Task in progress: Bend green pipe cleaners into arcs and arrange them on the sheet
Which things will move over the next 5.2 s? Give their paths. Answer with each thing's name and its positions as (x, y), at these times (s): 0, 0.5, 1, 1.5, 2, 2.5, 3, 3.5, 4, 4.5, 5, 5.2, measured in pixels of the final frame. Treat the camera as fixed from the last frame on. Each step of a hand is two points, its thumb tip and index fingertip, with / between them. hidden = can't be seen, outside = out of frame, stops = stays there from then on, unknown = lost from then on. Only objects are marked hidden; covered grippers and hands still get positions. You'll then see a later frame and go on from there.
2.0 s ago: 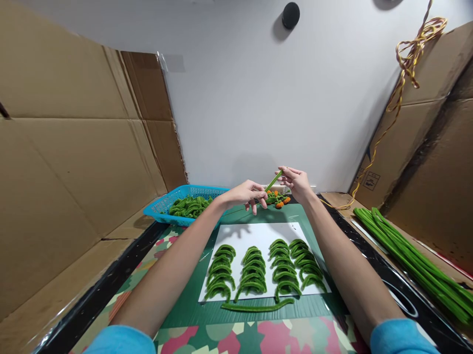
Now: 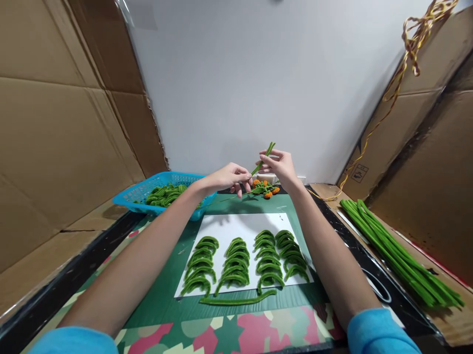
green pipe cleaner: (262, 161) (256, 162) (254, 166) (259, 159) (253, 159) (253, 160) (253, 160) stops
left hand: (257, 176)/(252, 186) (257, 177)/(251, 182) (254, 180)/(247, 185) (249, 172)/(245, 178) (236, 151)/(247, 158) (248, 162)/(250, 159) (245, 157)/(248, 160) (249, 163)/(248, 166) (247, 159)/(243, 164) stops
right hand: (257, 153)/(260, 154) (246, 166)/(249, 165) (253, 158)/(257, 163) (252, 164)/(254, 165) (251, 160)/(255, 160) (251, 159)/(254, 159) (250, 160)/(254, 160) (249, 164)/(253, 164) (249, 166)/(250, 159) (251, 163)/(254, 159) stops

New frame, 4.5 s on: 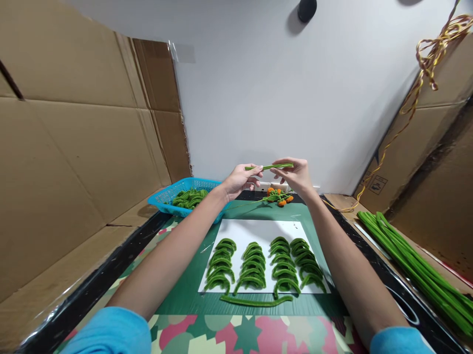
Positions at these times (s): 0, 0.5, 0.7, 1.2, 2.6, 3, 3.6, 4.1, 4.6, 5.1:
left hand: (266, 166)/(261, 171) (265, 167)/(260, 171) (264, 167)/(260, 170) (267, 165)/(261, 171) (279, 173)/(270, 178) (275, 171)/(268, 176) (269, 169)/(265, 173) (268, 174)/(260, 181) (265, 173)/(264, 176) (266, 171)/(263, 173)

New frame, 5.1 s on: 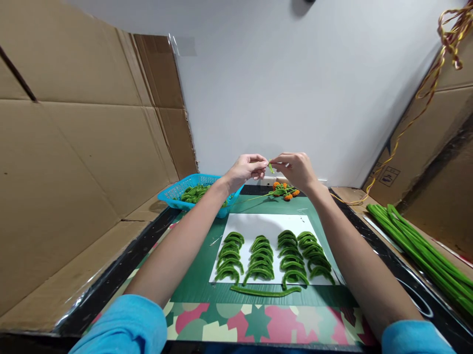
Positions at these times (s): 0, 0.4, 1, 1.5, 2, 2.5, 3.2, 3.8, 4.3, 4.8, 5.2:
green pipe cleaner: (270, 165) (270, 161) (272, 160) (269, 160) (272, 155) (278, 152) (280, 149) (283, 155) (280, 151) (277, 161) (287, 144)
left hand: (271, 164)/(268, 166) (272, 163)/(270, 165) (273, 160)/(272, 163) (271, 159)/(266, 163) (273, 157)/(271, 158) (274, 153)/(268, 157) (265, 152)/(264, 158) (266, 160)/(273, 163) (268, 147)/(263, 153) (265, 150)/(262, 156) (280, 169)/(277, 161)
right hand: (272, 162)/(266, 166) (269, 159)/(270, 167) (270, 160)/(273, 166) (271, 158)/(264, 162) (268, 154)/(270, 163) (274, 150)/(281, 158) (278, 148)/(280, 154) (282, 153)/(284, 158) (277, 148)/(278, 156) (274, 160)/(276, 169) (286, 141)/(290, 144)

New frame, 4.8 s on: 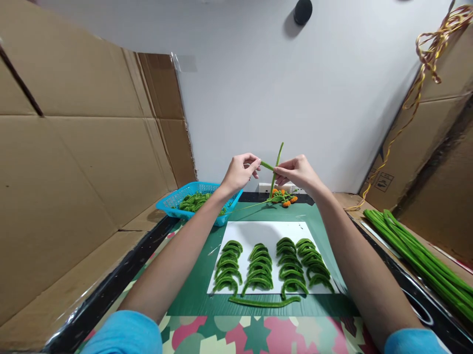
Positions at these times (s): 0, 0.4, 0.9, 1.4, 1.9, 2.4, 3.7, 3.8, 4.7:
green pipe cleaner: (275, 169) (284, 153) (270, 157) (267, 164) (268, 166) (269, 176) (272, 170) (272, 173) (268, 171)
left hand: (263, 159)/(260, 165) (278, 177)/(275, 169) (262, 150)/(260, 160) (268, 153)/(266, 161) (274, 167)/(270, 171) (276, 187)/(272, 190) (277, 176)/(277, 172) (276, 171)/(273, 169) (276, 165)/(268, 168)
right hand: (271, 169)/(274, 177) (283, 151)/(287, 153) (270, 159)/(271, 161) (263, 171)/(267, 173) (261, 176)/(264, 178) (265, 179)/(273, 183) (270, 162)/(272, 168) stops

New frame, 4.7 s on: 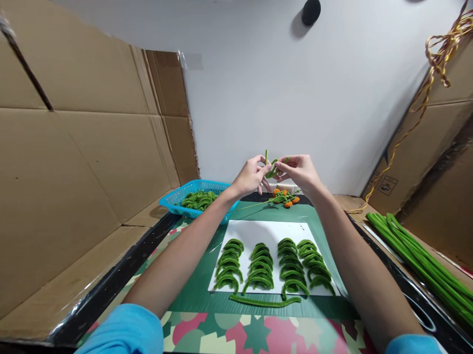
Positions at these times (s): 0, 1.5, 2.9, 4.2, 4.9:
left hand: (280, 164)/(271, 167) (278, 164)/(272, 166) (276, 167)/(272, 169) (274, 172)/(273, 173) (280, 172)/(274, 175)
right hand: (273, 162)/(275, 167) (274, 163)/(275, 161) (270, 168)/(269, 168) (273, 171)/(272, 167) (274, 169)/(275, 167)

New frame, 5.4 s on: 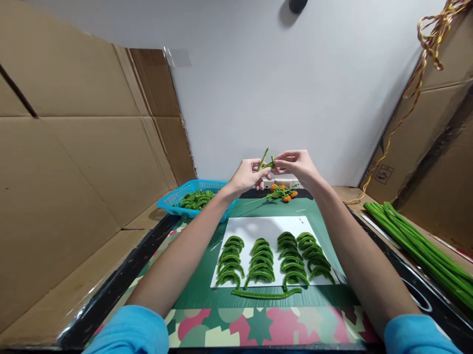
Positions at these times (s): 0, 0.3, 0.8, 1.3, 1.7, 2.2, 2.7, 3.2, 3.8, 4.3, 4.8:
left hand: (275, 168)/(270, 171) (277, 168)/(275, 173) (273, 164)/(270, 175) (275, 169)/(276, 177) (268, 165)/(268, 173) (269, 163)/(268, 169) (272, 164)/(271, 172) (279, 169)/(273, 177) (270, 159)/(268, 166) (270, 158)/(270, 164) (275, 160)/(275, 166)
right hand: (272, 162)/(275, 162) (275, 164)/(280, 163) (270, 161)/(271, 161) (270, 162)/(268, 164) (271, 165)/(270, 165) (270, 161)/(270, 167) (273, 163)/(273, 169) (278, 154)/(273, 147) (272, 162)/(272, 163) (268, 160)/(272, 166) (273, 156)/(273, 167)

